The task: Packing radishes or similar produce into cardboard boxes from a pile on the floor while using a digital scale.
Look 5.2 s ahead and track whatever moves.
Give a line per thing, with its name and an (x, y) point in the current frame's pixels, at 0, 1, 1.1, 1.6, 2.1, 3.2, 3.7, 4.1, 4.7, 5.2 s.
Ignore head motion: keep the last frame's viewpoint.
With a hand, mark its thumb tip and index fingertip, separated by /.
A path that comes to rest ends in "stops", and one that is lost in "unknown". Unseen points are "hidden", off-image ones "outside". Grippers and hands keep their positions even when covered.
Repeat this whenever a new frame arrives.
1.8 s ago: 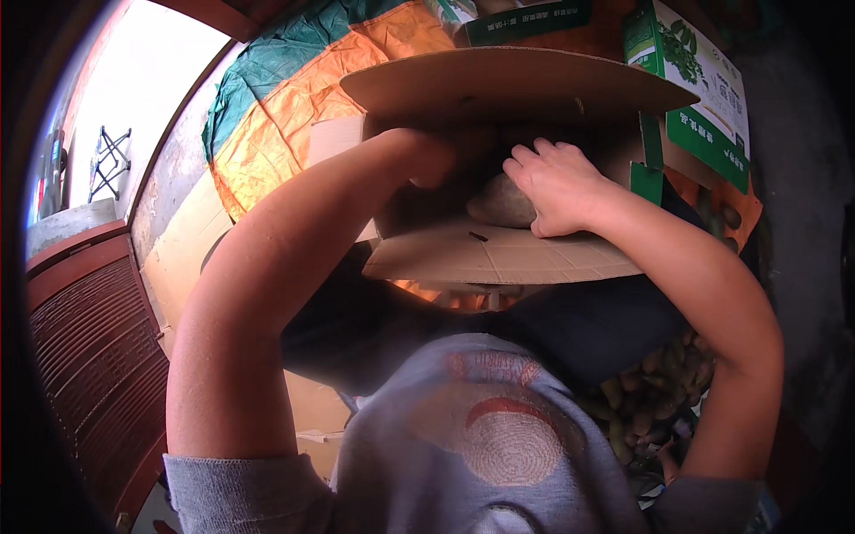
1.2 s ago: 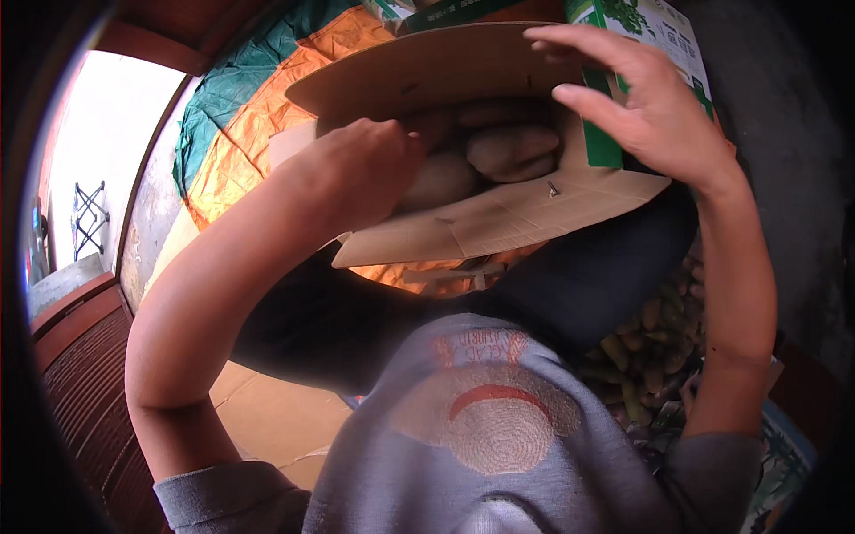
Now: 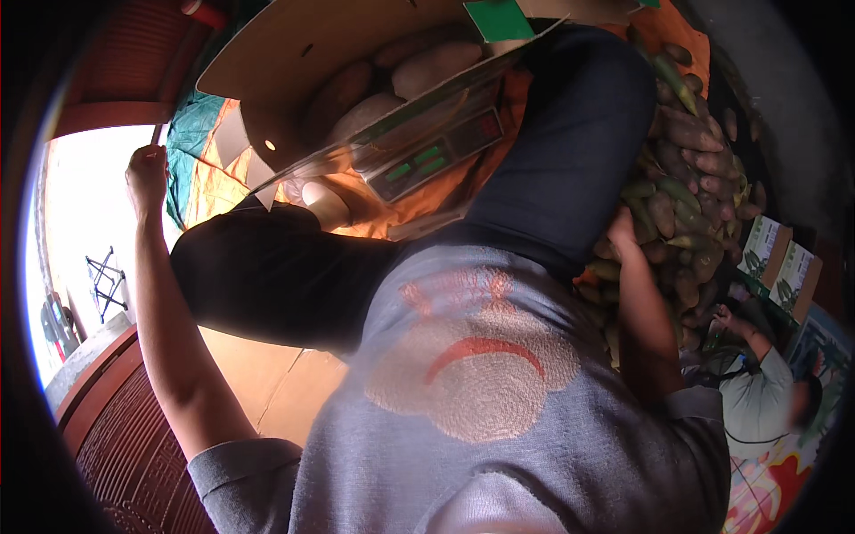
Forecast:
large brownish radish: (436, 69) (436, 69) (436, 69) (395, 63) (769, 49) outside (427, 83) (399, 71) (342, 112) (342, 112)
left hand: (162, 145)/(161, 148) (177, 11)/(185, 20) (170, 26)/(172, 33) (177, 25)/(182, 27) (184, 59)/(181, 52) (177, 49)/(175, 32) (192, 48)/(193, 34) (205, 55)/(207, 42) (213, 53)/(219, 59) (224, 62)/(222, 78)
right hand: (608, 209)/(604, 196) (407, 52)/(379, 55) (410, 68)/(375, 67) (412, 66)/(366, 43) unknown

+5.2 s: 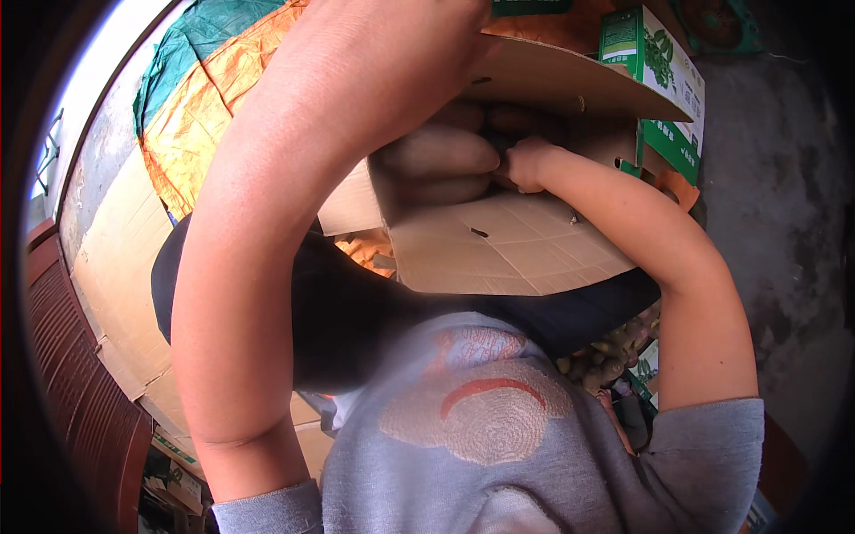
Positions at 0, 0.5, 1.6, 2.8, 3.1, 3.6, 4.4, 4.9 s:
green and white cardboard radish box: (508, 167) (508, 167) (508, 167) (508, 167) (508, 167) (508, 167) (520, 143) (504, 123)
large brownish radish: (438, 152) (438, 152) (438, 152) (438, 152) (425, 146) (434, 119) stops
small reddish radish: (508, 176) (509, 165) (594, 331) hidden hidden hidden hidden hidden
left hand: (485, 44)/(448, 53) (457, 50)/(437, 39) outside outside outside outside (525, 29)/outside outside
right hand: (520, 183)/(507, 175) (526, 178)/(507, 169) (593, 323)/(599, 323) (484, 166)/(457, 111) (460, 173)/(423, 122) (559, 166)/(530, 109) (631, 265)/(640, 248) (649, 214)/(645, 218)

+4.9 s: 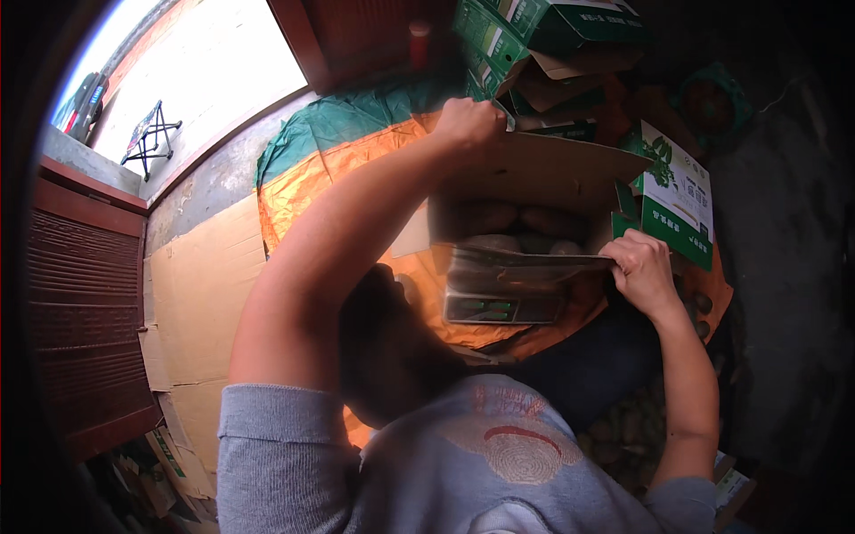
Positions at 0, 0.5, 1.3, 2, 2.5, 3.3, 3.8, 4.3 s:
green and white cardboard radish box: (528, 220) (351, 156) (249, 434) (352, 404) stops
green and white cardboard radish box: (672, 194) (672, 194) (672, 194) (672, 194) (672, 194) (675, 179) (695, 187) (553, 215)
left hand: (495, 139)/(482, 134) (246, 115)/(248, 119) (182, 409)/(181, 408) (212, 282)/(211, 253) (538, 167)/(550, 139) (515, 173)/(522, 144) (492, 177)/(499, 148) (442, 84)/(447, 93)
right hand: (617, 257)/(612, 258) (434, 142)/(426, 148) (307, 437)/(307, 435) (724, 298)/(729, 279) (684, 280)/(684, 277) (701, 192)/(703, 191) (761, 161)/(755, 150) (666, 202)/(659, 187)

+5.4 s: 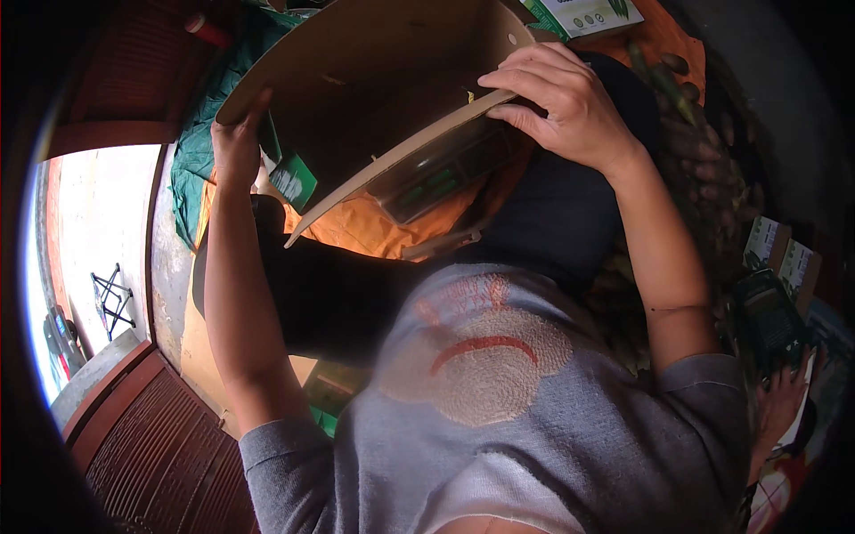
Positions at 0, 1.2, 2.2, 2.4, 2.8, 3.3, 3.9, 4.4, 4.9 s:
green and white cardboard radish box: (387, 113) (404, 104) (404, 104) (404, 104) (424, 105) (424, 112) (416, 118) (410, 111) (410, 111)
large brownish radish: hidden hidden (688, 176) (714, 84) (371, 81) hidden hidden hidden hidden
left hand: (267, 94)/(265, 86) (157, 93)/(183, 72) (187, 63)/(200, 51) (237, 47)/(247, 36) (270, 83)/(266, 67) (263, 83)/(270, 81) (262, 83)/(269, 72) (208, 65)/(235, 54) (191, 101)/(203, 92)
right hand: (509, 95)/(501, 79) (609, 226)/(618, 210) (674, 185)/(700, 177) (699, 100)/(726, 77) (417, 81)/(369, 47) (356, 157)/(334, 149) outside (646, 224)/(654, 213) (643, 278)/(650, 252)

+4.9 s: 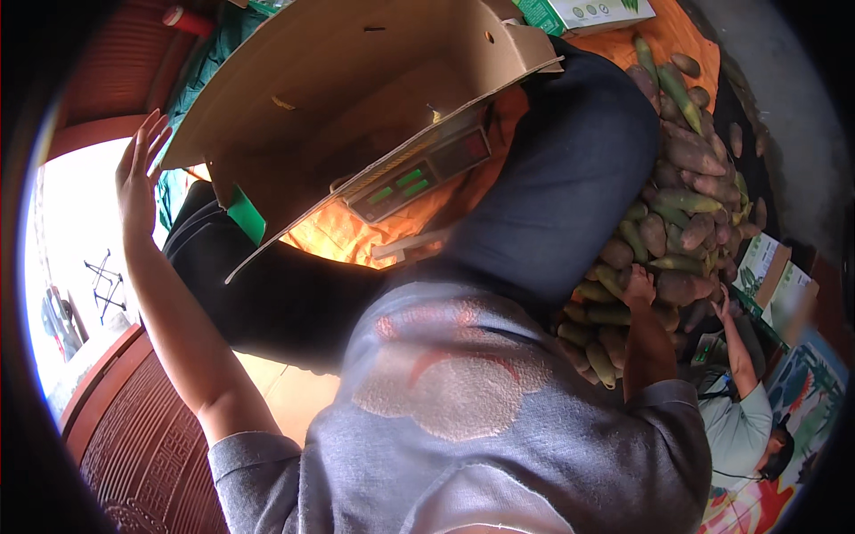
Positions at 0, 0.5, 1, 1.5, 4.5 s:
large brownish radish: hidden (703, 189) (311, 76) hidden hidden
left hand: (138, 131)/(154, 114) (164, 77)/(186, 52) (200, 109)/(206, 85) (205, 117)/(211, 106) (134, 102)/(164, 81)
right hand: (626, 291)/(636, 265) (685, 184)/(713, 176) (344, 102)/(289, 45) (342, 138)/(327, 114) (584, 223)/(595, 208)

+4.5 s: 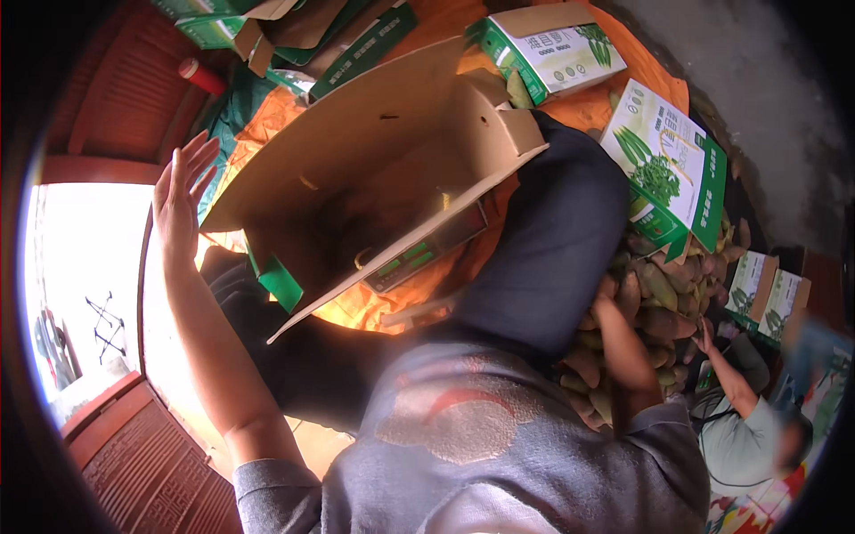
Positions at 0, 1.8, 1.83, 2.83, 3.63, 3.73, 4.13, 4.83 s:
green and white cardboard radish box: (665, 167) (665, 167) (674, 173) (656, 31) (568, 35) stops
left hand: (176, 152)/(203, 138) (214, 150)/(231, 139) (207, 146)/(226, 135) (191, 136)/(202, 125) (187, 132)/(199, 123) (183, 127)/(193, 117) (204, 106)/(213, 96) (216, 113)/(230, 103)
right hand: (579, 283)/(588, 267) (718, 189)/(742, 187) (732, 209)/(755, 214) (751, 27)/(746, 25) (554, 127)/(550, 129) (535, 129)/(539, 126) (538, 125)/(546, 127) (628, 215)/(632, 203)

